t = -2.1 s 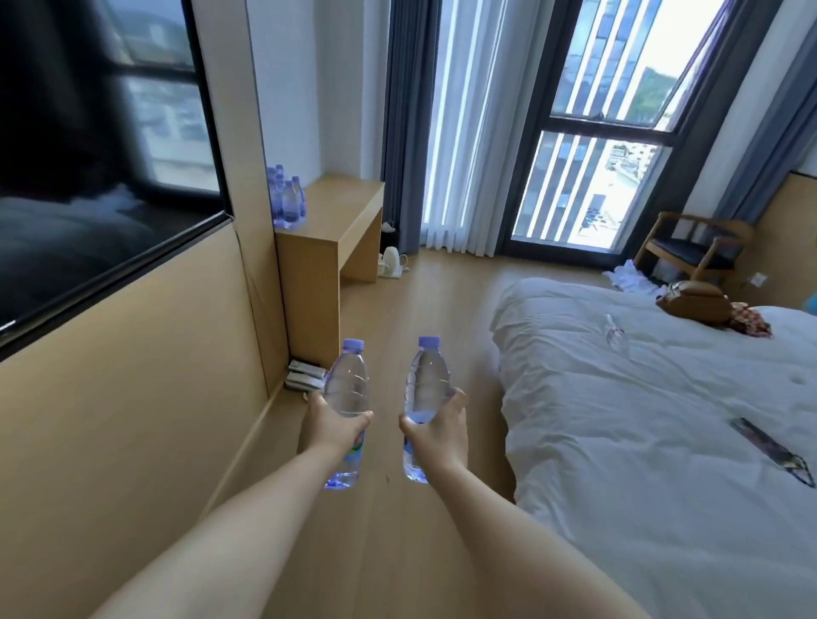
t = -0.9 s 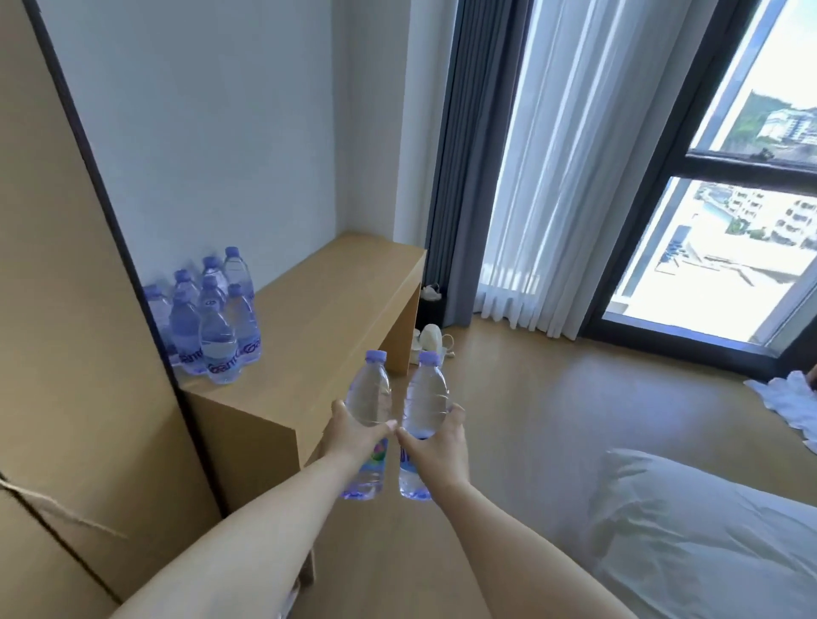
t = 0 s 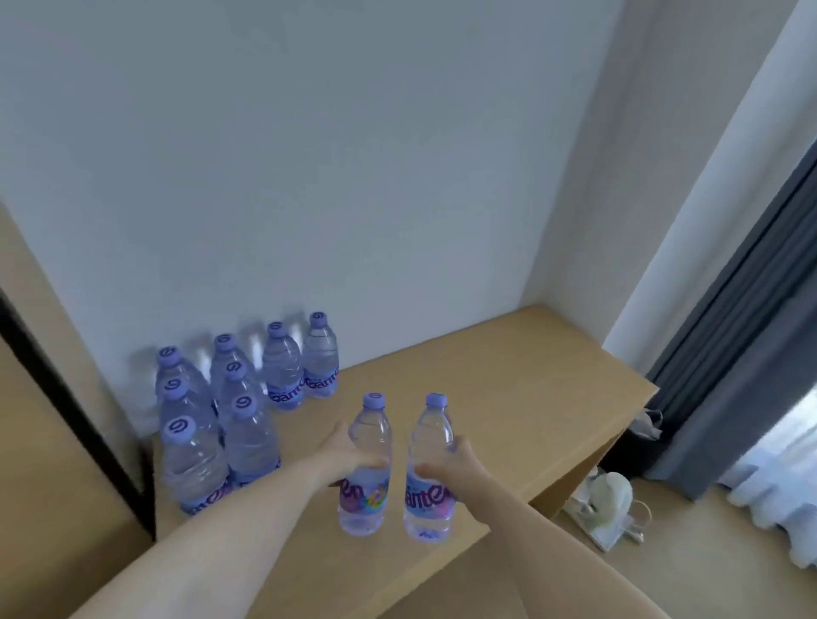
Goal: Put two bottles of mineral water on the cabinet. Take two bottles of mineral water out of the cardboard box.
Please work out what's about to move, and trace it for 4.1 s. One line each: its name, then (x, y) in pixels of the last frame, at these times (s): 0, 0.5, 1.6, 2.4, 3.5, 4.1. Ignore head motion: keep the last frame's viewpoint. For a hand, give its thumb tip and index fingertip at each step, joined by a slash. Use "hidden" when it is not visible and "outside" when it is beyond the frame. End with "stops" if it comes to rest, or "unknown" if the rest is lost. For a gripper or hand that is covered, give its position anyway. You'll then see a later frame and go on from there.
water bottle with colorful label: (366, 466) (347, 426) (319, 395) (306, 381) (299, 382) (304, 396)
water bottle with purple lettering: (431, 468) (388, 421) (357, 380) (343, 369) (338, 370) (344, 382)
left hand: (392, 462)/(362, 438) (357, 411)/(331, 404) (330, 400)/(298, 396) (320, 382)/(288, 382) (310, 420)/(315, 426) outside
right hand: (413, 463)/(436, 451) (381, 441)/(374, 408) (344, 385)/(348, 372) (334, 380)/(341, 360) (336, 401)/(345, 396) (272, 566)/(281, 550)

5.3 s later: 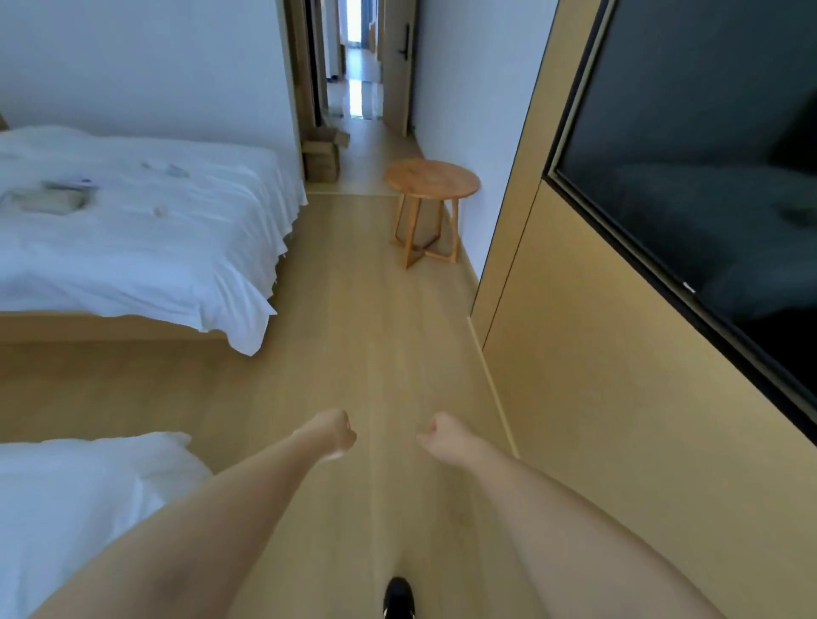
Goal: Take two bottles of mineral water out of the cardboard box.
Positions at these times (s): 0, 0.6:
left hand: (346, 427)/(342, 433) (309, 272)/(307, 278)
right hand: (422, 443)/(429, 447) (358, 253)/(368, 257)

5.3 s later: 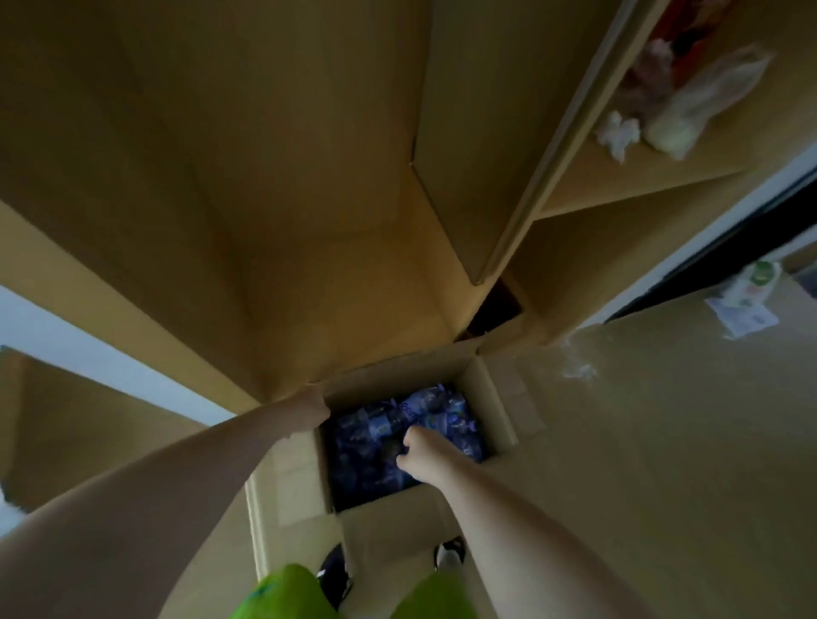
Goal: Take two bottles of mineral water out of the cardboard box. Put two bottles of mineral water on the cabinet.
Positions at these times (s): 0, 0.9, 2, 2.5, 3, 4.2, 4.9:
water bottle with colorful label: hidden (377, 420) (390, 453) (377, 456) (370, 464) outside outside
water bottle with purple lettering: hidden (415, 397) (415, 397) (418, 401) (407, 412) (314, 585) outside
left hand: (324, 408)/(327, 412) (367, 432)/(367, 441) (405, 433)/(398, 442) (386, 437)/(371, 441) (381, 445)/(373, 453) outside unknown
right hand: (401, 454)/(408, 457) (395, 438)/(391, 418) (394, 459)/(390, 466) (396, 405)/(414, 406) (396, 409)/(397, 419) (299, 611)/(283, 535) outside

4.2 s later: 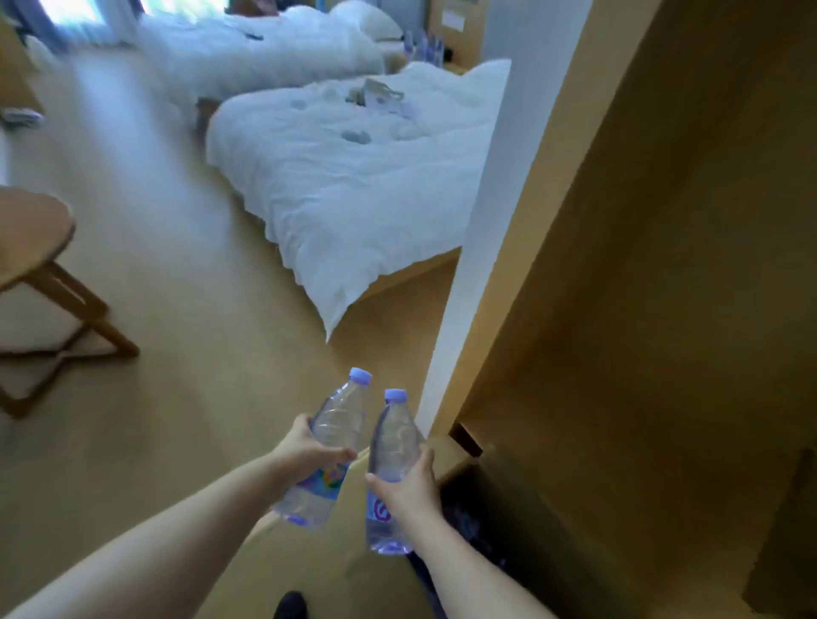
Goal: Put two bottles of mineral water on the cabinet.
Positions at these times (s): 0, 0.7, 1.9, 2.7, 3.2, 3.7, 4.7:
water bottle with colorful label: (325, 449) (30, 313) (48, 105) (50, 26) (24, 6) outside outside
water bottle with purple lettering: (392, 473) (85, 267) (69, 45) outside outside outside outside
left hand: (360, 458)/(331, 431) (36, 282)/(38, 307) (61, 87)/(42, 100) (62, 12)/(47, 23) outside/(16, 0) outside outside
right hand: (362, 478)/(403, 445) (88, 290)/(138, 272) (69, 68)/(97, 65) (65, 4)/outside outside outside outside

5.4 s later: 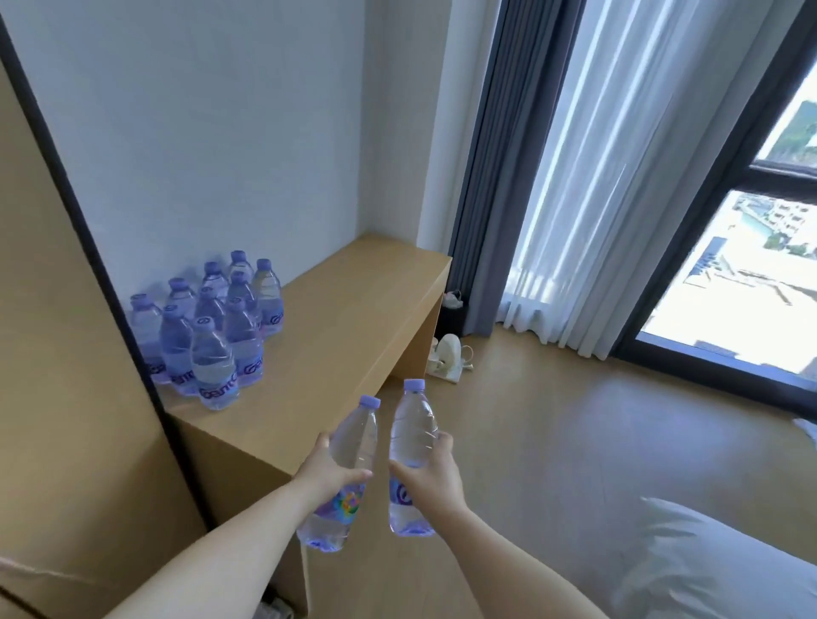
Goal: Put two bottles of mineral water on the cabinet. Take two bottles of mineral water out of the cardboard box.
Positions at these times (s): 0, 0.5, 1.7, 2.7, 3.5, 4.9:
water bottle with colorful label: (342, 475) (335, 347) (291, 318) (267, 325) (267, 324) hidden
water bottle with purple lettering: (414, 459) (372, 340) (311, 310) (295, 305) (291, 307) hidden
left hand: (374, 473)/(338, 435) (352, 315)/(344, 345) (300, 310)/(278, 315) (285, 321)/(268, 331) (284, 325)/(267, 336) outside
right hand: (393, 460)/(422, 442) (358, 320)/(369, 334) (316, 317)/(301, 300) (296, 314)/(291, 298) (301, 317)/(304, 309) outside

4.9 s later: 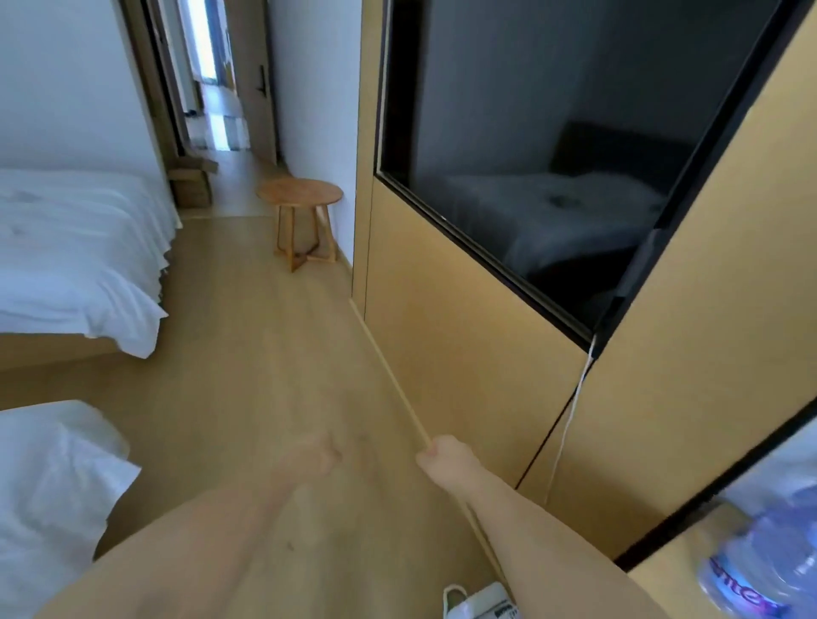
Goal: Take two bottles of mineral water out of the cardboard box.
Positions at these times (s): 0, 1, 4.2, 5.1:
left hand: (328, 454)/(328, 460) (239, 264)/(239, 264) (188, 114)/(189, 118) unknown
right hand: (421, 452)/(428, 467) (280, 250)/(289, 256) (202, 112)/(205, 115) (204, 111)/(205, 108)

